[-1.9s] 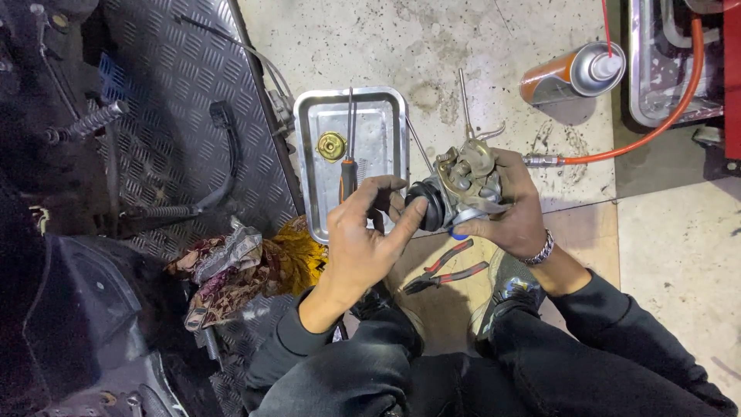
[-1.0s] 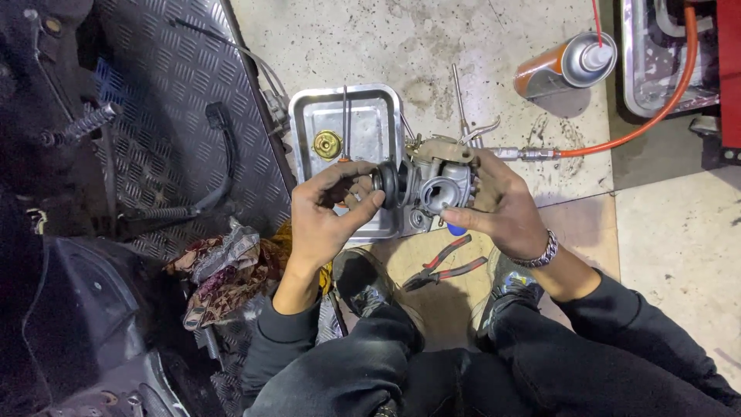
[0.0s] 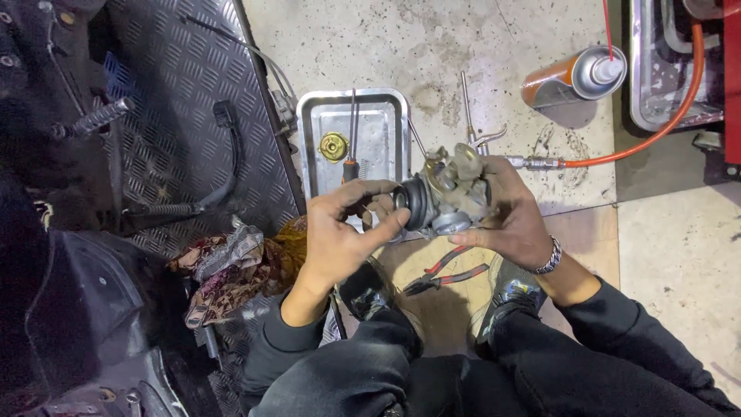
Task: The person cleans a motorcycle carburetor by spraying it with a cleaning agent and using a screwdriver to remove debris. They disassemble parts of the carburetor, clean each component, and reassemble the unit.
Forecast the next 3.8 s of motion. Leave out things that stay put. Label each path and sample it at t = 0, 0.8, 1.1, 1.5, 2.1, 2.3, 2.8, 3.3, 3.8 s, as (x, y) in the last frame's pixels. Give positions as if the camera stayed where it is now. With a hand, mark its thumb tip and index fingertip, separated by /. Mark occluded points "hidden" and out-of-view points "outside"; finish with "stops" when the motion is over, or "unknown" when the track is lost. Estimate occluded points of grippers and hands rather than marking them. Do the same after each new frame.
black rubber diaphragm with slide: (411, 204) (416, 214) (417, 216) (422, 221) (439, 209) (443, 212) (458, 222) (457, 219) (450, 213)
left hand: (410, 213)/(395, 186) (416, 231)/(401, 196) (420, 235)/(407, 200) (425, 241)/(408, 204) (452, 238)/(413, 187) (447, 239)/(414, 191) (450, 243)/(433, 199) (436, 236)/(429, 202) (432, 223)/(425, 193)
right hand: (456, 235)/(469, 164) (460, 241)/(470, 167) (465, 241)/(472, 165) (472, 245)/(474, 169) (468, 239)/(445, 193) (480, 230)/(468, 175) (482, 208)/(444, 170) (484, 212)/(455, 167) (493, 247)/(456, 175)

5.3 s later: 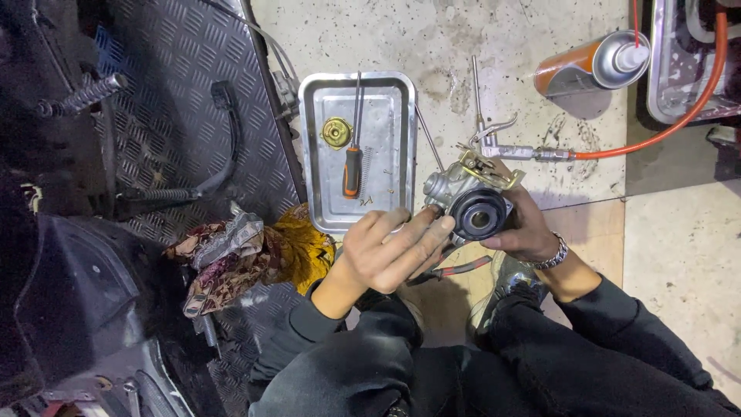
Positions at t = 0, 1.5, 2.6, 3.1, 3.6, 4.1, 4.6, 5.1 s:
metal carburetor body: (470, 198) (458, 211) (462, 217) (462, 217) (468, 204) stops
black rubber diaphragm with slide: (479, 215) (456, 238) (463, 245) (464, 244) (473, 229) (466, 231) (467, 214) (468, 208)
left hand: (439, 238)/(455, 224) (447, 214)/(428, 209) (452, 225)/(463, 223) (449, 227)/(462, 224) (446, 230)/(442, 215) (446, 222)/(439, 211) (443, 219)/(445, 206) (449, 221)/(443, 197)
right hand: (488, 243)/(475, 167) (487, 225)/(450, 174) (472, 227)/(440, 188) (470, 222)/(441, 188) (483, 209)/(449, 175) (481, 214)/(455, 163) (484, 196)/(461, 210) (485, 189)/(469, 200)

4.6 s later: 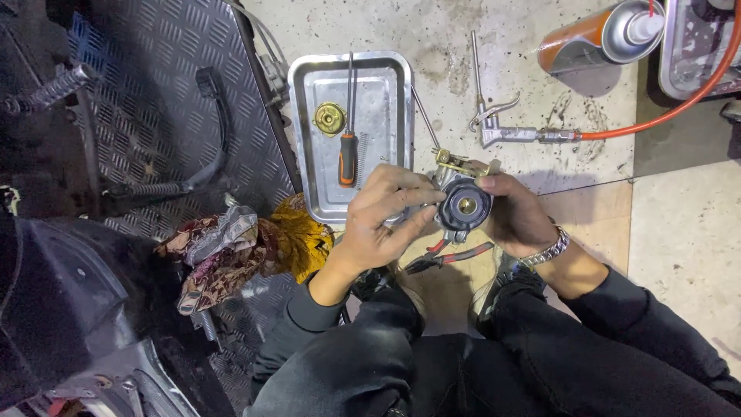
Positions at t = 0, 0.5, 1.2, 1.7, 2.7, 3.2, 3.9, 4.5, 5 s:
metal carburetor body: (463, 193) (465, 188) (467, 188) (466, 186) (463, 186) (459, 179) stops
black rubber diaphragm with slide: (465, 205) (467, 199) (467, 200) (469, 198) (463, 198) (460, 189) (460, 190) (458, 190) (455, 197)
left hand: (439, 211)/(442, 197) (446, 213)/(440, 187) (446, 210)/(439, 200) (443, 216)/(447, 206) (441, 223)/(437, 208) (447, 211)/(436, 196) (441, 213)/(432, 196) (434, 211)/(421, 188) (433, 210)/(419, 185)
right hand: (484, 183)/(460, 199) (485, 176)/(469, 188) (483, 172)/(478, 192) (486, 169)/(475, 192) (476, 169)/(463, 189) (479, 171)/(466, 184) (448, 219)/(450, 189) (458, 219)/(446, 193) (457, 218)/(442, 172)

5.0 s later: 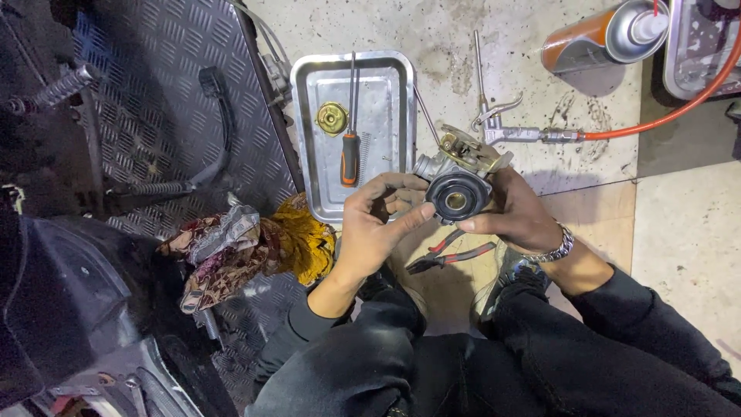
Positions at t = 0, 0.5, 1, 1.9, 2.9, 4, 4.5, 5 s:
metal carburetor body: (460, 176) (458, 178) (462, 180) (448, 191) (449, 228) (467, 184) stops
black rubber diaphragm with slide: (457, 198) (458, 201) (462, 207) (442, 208) (446, 236) (465, 198) (464, 201) (463, 211)
left hand: (435, 211)/(421, 186) (439, 212)/(422, 188) (434, 213)/(432, 206) (419, 208)/(413, 186) (433, 219)/(436, 198) (442, 204)/(433, 192) (438, 203)/(433, 189) (438, 214)/(440, 193)
right hand: (459, 219)/(444, 173) (484, 195)/(453, 157) (485, 205)/(465, 153) (481, 191)/(455, 169) (470, 220)/(446, 197) (492, 193)/(481, 153) (494, 196)/(488, 149) (492, 206)/(488, 147)

